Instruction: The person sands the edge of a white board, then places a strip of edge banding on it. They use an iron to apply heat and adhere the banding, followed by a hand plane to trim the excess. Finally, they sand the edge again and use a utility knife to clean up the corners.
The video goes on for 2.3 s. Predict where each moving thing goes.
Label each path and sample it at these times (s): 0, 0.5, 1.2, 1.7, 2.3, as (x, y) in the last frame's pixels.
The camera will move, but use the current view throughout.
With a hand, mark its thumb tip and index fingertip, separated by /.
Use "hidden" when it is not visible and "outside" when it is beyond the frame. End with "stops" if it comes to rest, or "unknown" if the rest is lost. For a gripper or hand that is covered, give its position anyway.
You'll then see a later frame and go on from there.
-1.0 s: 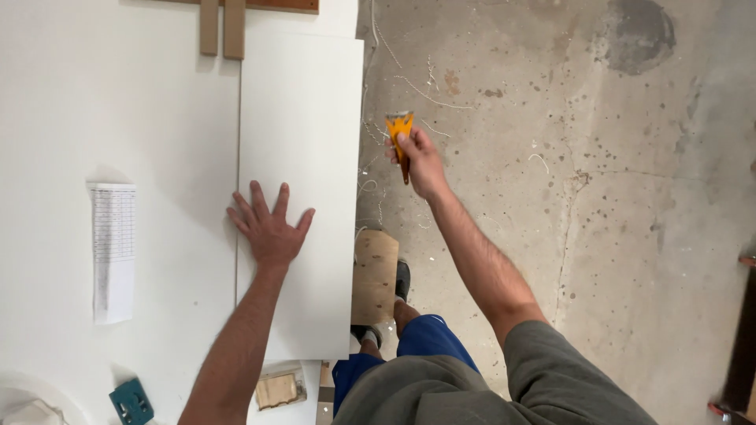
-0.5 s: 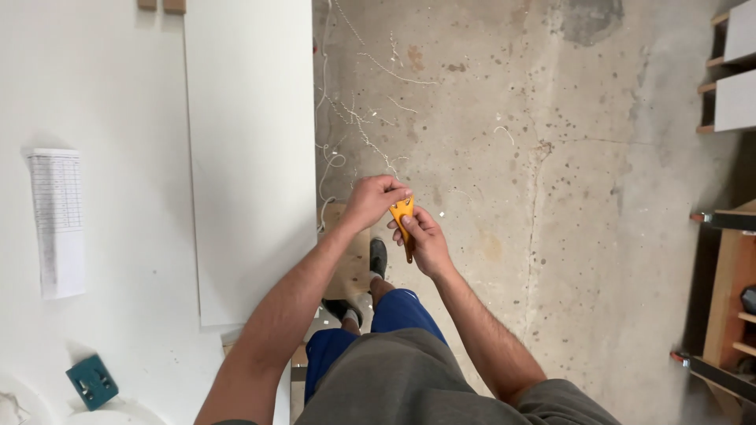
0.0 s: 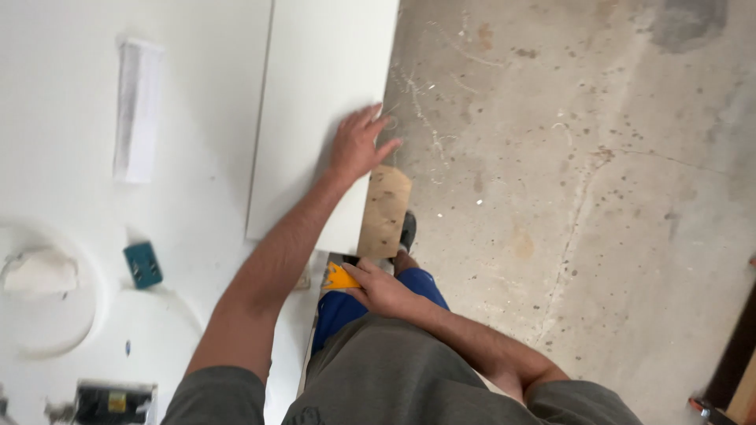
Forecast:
yellow utility knife: (344, 277) (312, 290) (264, 309) stops
wooden sanding block: (302, 280) (302, 280) (368, 252) (367, 231) (363, 209)
left hand: (400, 143)/(390, 120) (337, 141)/(324, 107) (327, 124)/(299, 94) stops
right hand: (347, 287)/(342, 262) (256, 313)/(261, 316) (375, 255)/(382, 238) (363, 243)/(364, 228) (358, 220)/(357, 214)

